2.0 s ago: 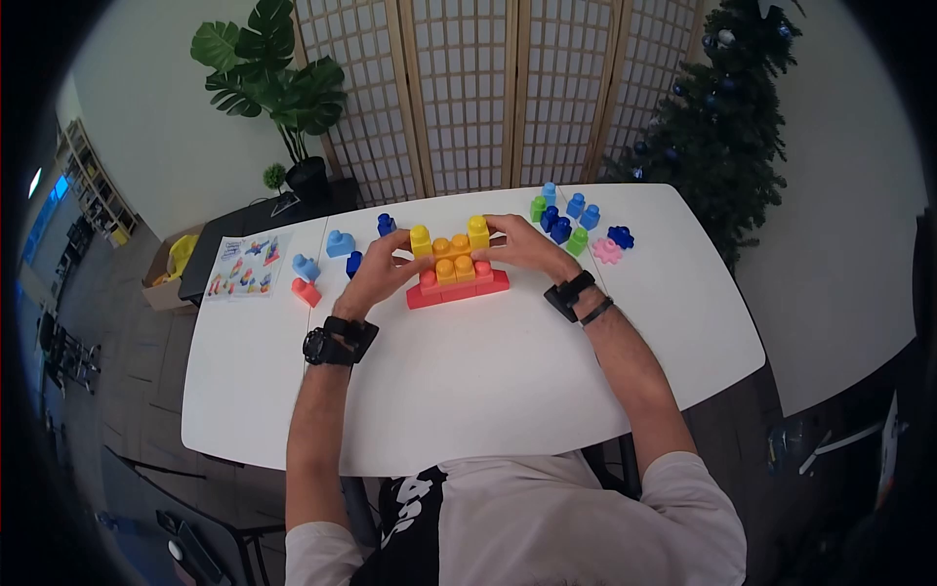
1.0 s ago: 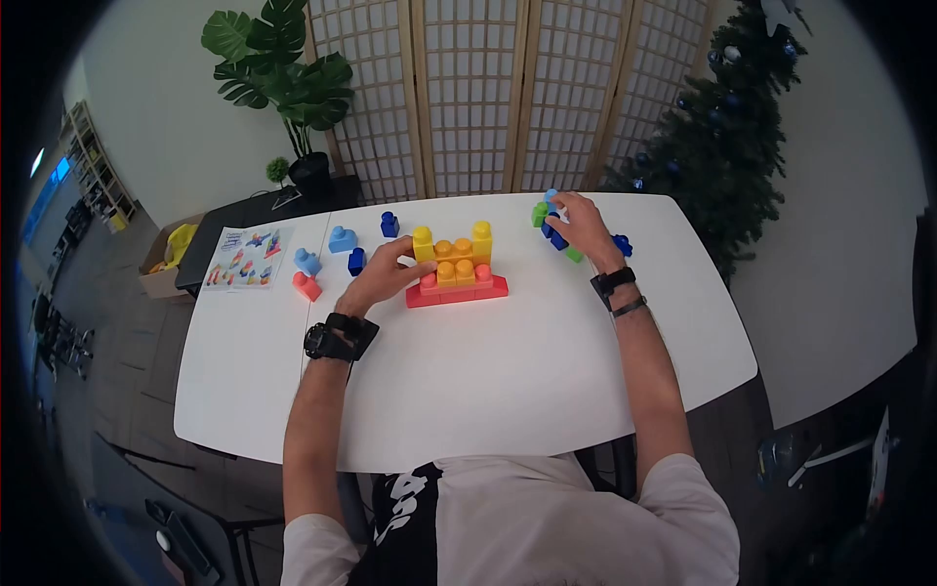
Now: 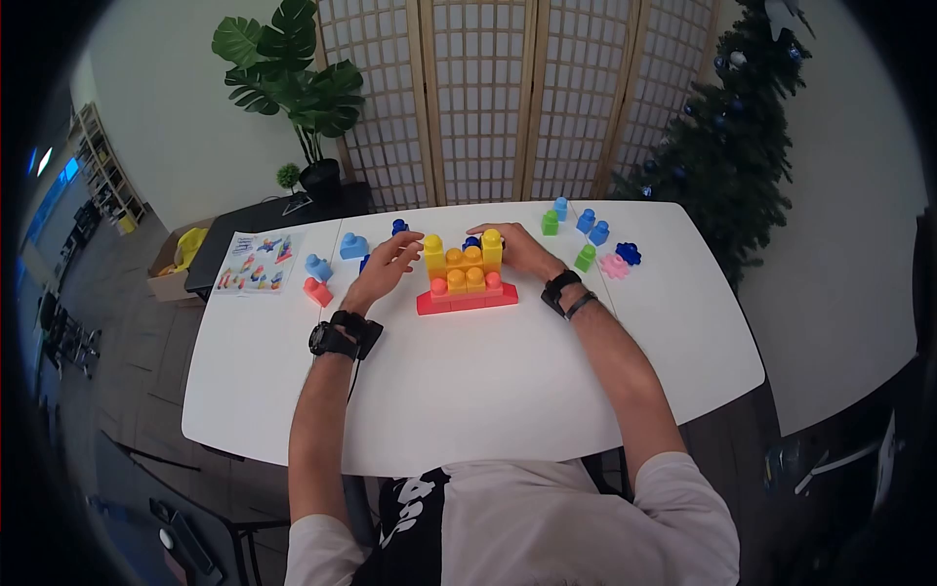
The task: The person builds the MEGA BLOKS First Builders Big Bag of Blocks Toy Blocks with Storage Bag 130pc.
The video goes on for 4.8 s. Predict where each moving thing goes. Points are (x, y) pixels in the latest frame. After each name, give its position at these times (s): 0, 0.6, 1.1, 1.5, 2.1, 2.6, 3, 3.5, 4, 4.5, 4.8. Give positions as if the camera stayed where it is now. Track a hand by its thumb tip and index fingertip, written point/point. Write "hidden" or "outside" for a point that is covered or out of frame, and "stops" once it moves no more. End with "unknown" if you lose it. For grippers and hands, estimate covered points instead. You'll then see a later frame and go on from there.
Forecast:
dark blue block: (471, 243) (445, 251) (436, 231) (426, 207) (450, 253) stops
dark blue block: hidden (474, 248) (491, 240) (505, 233) (486, 212) (468, 249) stops
left hand: (418, 245)/(420, 234) (432, 261)/(437, 244) (425, 255)/(431, 241) (421, 198)/(421, 183) (455, 252)/(451, 234) (458, 263)/(449, 241) (460, 262)/(451, 243) (460, 262)/(453, 245) (460, 260)/(451, 245) (461, 265)/(454, 251) (461, 265)/(452, 252)
right hand: (482, 251)/(472, 232) (479, 257)/(465, 243) (490, 247)/(486, 234) (505, 225)/(505, 213) (491, 206)/(489, 190) (467, 252)/(465, 232) (468, 252)/(464, 233) (470, 257)/(464, 234) (468, 258)/(460, 231) (464, 248)/(454, 227) (466, 243)/(453, 228)

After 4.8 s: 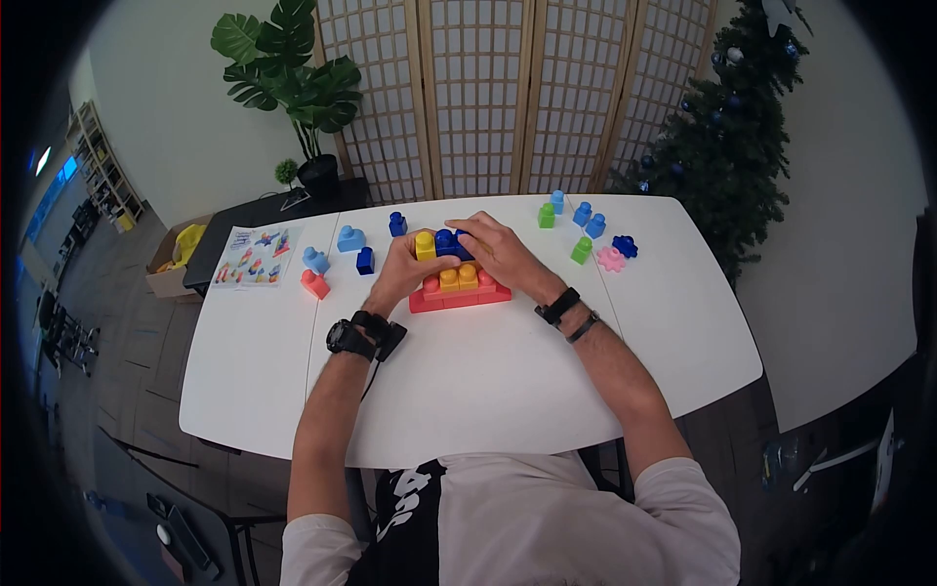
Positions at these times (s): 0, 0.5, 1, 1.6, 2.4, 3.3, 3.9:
green block: (546, 215) (546, 215) (546, 215) (502, 219) hidden (427, 232) (429, 233)
green block: (581, 251) (581, 251) hidden hidden (509, 252) (514, 211) (491, 225)
left hand: (458, 257)/(449, 245) (429, 244)/(424, 216) (319, 218)/(344, 213) (384, 223)/(392, 222) (449, 254)/(455, 239) (424, 246)/(424, 223) (420, 249)/(417, 221)
right hand: (462, 235)/(450, 220) (464, 237)/(452, 220) (548, 224)/(571, 195) (497, 226)/(502, 211) (510, 266)/(501, 248) (512, 222)/(509, 207) (492, 247)/(485, 217)

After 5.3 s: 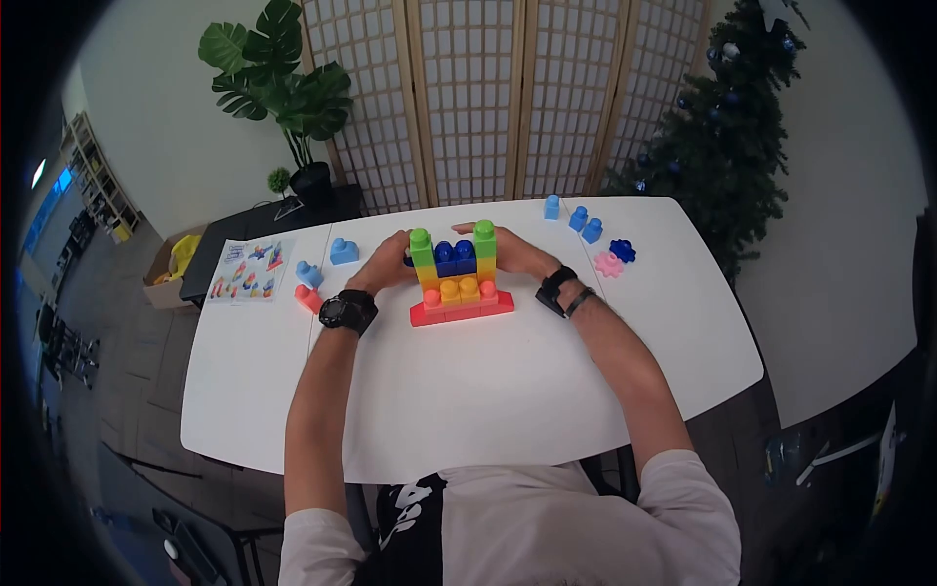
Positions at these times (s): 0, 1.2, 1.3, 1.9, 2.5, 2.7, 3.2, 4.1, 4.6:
dark blue block: (466, 256) (466, 256) (466, 256) (456, 271) stops
dark blue block: (408, 258) (434, 244) (434, 244) stops
dark blue block: hidden (498, 217) (495, 194) (454, 244) (456, 246) (456, 246) (458, 243) (456, 251) (456, 251)
left hand: (422, 261)/(422, 238) (433, 260)/(429, 236) (436, 259)/(429, 236) (439, 259)/(432, 238) (440, 258)/(436, 242) (443, 267)/(441, 246) (448, 270)/(449, 254) (426, 258)/(425, 233) (434, 261)/(433, 252)
right hand: (468, 250)/(453, 224) (493, 225)/(493, 204) (491, 201)/(493, 175) (457, 258)/(453, 228) (455, 264)/(453, 231) (455, 264)/(454, 230) (496, 196)/(509, 155) (470, 263)/(454, 243) (466, 270)/(460, 254)

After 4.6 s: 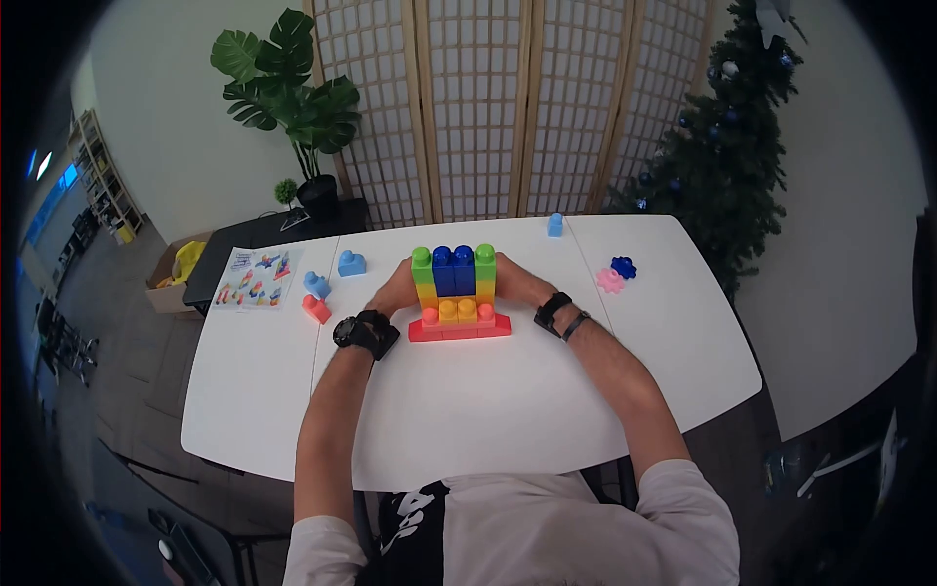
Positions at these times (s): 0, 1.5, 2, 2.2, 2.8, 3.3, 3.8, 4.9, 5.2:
dark blue block: (464, 261) (464, 261) (465, 282) (464, 270) stops
light blue block: (555, 224) (555, 224) (555, 224) (555, 224) (555, 224) (555, 224) (555, 224) (456, 169) (448, 197)
wide light blue block: (351, 264) (351, 264) (351, 264) (351, 264) (351, 264) (360, 266) (367, 268) (450, 223) (451, 227)
left hand: (440, 277)/(440, 267) (448, 268)/(445, 245) (452, 284)/(447, 261) (452, 286)/(445, 264) (454, 279)/(445, 258) (392, 234)/(393, 214) (362, 274)/(360, 251) (451, 239)/(451, 215) (452, 242)/(455, 222)
right hand: (472, 285)/(467, 270) (450, 267)/(452, 238) (447, 274)/(449, 236) (449, 277)/(450, 237) (451, 276)/(455, 240) (453, 277)/(453, 231) (450, 268)/(450, 225) (463, 169)/(460, 138) (448, 213)/(438, 174)

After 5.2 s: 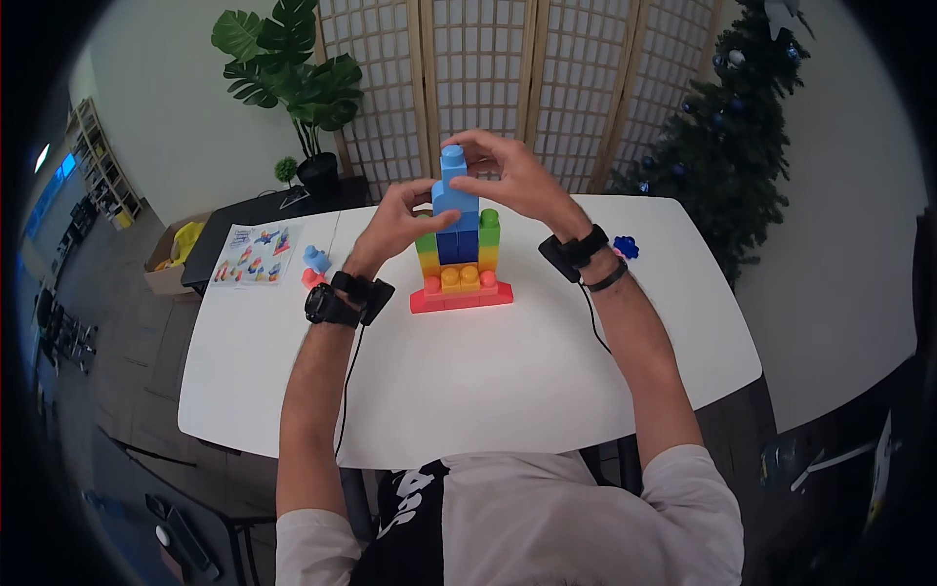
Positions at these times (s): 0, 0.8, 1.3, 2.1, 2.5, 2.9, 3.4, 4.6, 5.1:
red, orange and yellow block structure: (460, 281) (460, 283) (460, 282) (460, 282) (460, 282) (451, 277) (443, 262) (436, 275) (436, 275)
dark blue block: (448, 256) (448, 258) (448, 257) (448, 257) (448, 257) (438, 253) (432, 239) hidden hidden
dark blue block: (468, 253) (469, 254) (468, 255) (468, 255) (468, 255) (457, 248) (450, 235) hidden hidden
green block: (426, 239) (422, 227) (424, 236) (424, 236) (424, 236) (414, 235) (407, 218) stops
green block: (489, 227) (488, 237) (489, 229) (489, 229) (489, 229) (474, 220) (467, 208) stops
dark blue block: (447, 240) (448, 247) (447, 243) (447, 243) (447, 243) (436, 238) (429, 224) hidden (432, 219)
dark blue block: (468, 239) (467, 240) (467, 240) (467, 240) (467, 240) (456, 233) (449, 220) hidden (452, 216)
light blue block: (447, 227) (444, 226) (445, 225) (445, 225) (445, 225) (433, 220) (426, 207) stops
light blue block: (468, 221) (464, 225) (467, 223) (467, 223) (467, 223) (454, 215) (446, 202) stops
light blue block: (454, 166) (451, 164) (452, 164) (452, 164) (452, 164) (436, 160) (431, 149) stops
wide light blue block: (455, 198) (453, 197) (455, 198) (455, 198) (455, 198) (441, 194) (433, 181) stops
light blue block with peg: (316, 259) (316, 259) (316, 259) (376, 256) (386, 282) (386, 297) (389, 317) (415, 248) (419, 257)
coral block with peg: (312, 278) (312, 278) (312, 278) (351, 283) (368, 285) (365, 295) (367, 306) (373, 309) (377, 309)
dark blue gear: (625, 246) (625, 246) (625, 246) (528, 236) (523, 245) stops
pink gear: (613, 258) (613, 258) (613, 258) (559, 258) (536, 259) (548, 257) stops
left hand: (457, 213)/(460, 193) (457, 235)/(453, 197) (304, 236)/(292, 221) (380, 266)/(377, 243) (383, 295)/(385, 267) (375, 309)/(376, 285) (369, 327)/(378, 291) (364, 317)/(365, 300) (367, 318)/(364, 299)
right hand: (454, 182)/(444, 143) (465, 207)/(466, 159) (603, 220)/(607, 202) (528, 241)/(522, 219) (515, 274)/(506, 229) (478, 289)/(476, 250) (479, 277)/(479, 235) (424, 240)/(424, 233) (429, 245)/(427, 247)

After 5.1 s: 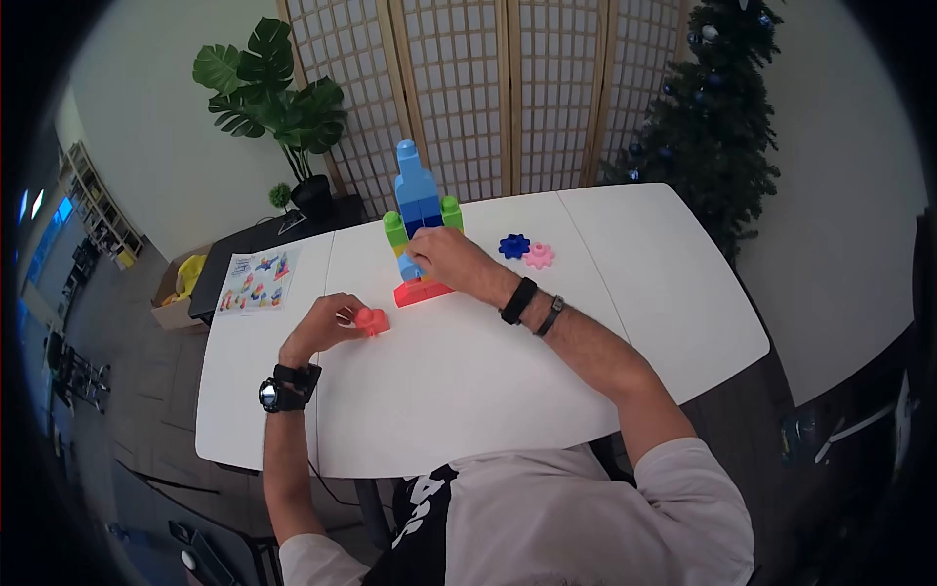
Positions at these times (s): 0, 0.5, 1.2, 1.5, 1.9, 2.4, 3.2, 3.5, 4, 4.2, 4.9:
red, orange and yellow block structure: (426, 286) (426, 286) (434, 281) (434, 281) (435, 276) (430, 268) (424, 289) (424, 291) (443, 272) (444, 272) (438, 279)
green block: (451, 212) (451, 212) (449, 210) (448, 211) (446, 209) (436, 200) stops
coral block with peg: (370, 321) (408, 290) (439, 255) (440, 257) (445, 249) (440, 237) stops
dark blue gear: (514, 246) (514, 246) (514, 246) (514, 246) (514, 246) (493, 244) (423, 264) stops
pink gear: (539, 255) (539, 255) (539, 255) (539, 255) (539, 255) (539, 255) (539, 255) (539, 255) (528, 258) (484, 248) (455, 245)
left hand: (366, 331)/(362, 313) (404, 303)/(389, 260) (425, 278)/(413, 231) (424, 277)/(414, 236) (425, 272)/(410, 231) (427, 267)/(400, 235) (437, 271)/(403, 241) (437, 277)/(405, 241) stops
right hand: (417, 254)/(416, 256) (406, 295)/(400, 276) (445, 249)/(449, 245) (450, 247)/(445, 241) (511, 221)/(503, 214) (508, 249)/(500, 241) (437, 272)/(443, 259) (433, 265)/(441, 259) (529, 248)/(534, 246) (494, 248)/(494, 239) (459, 249)/(460, 236)

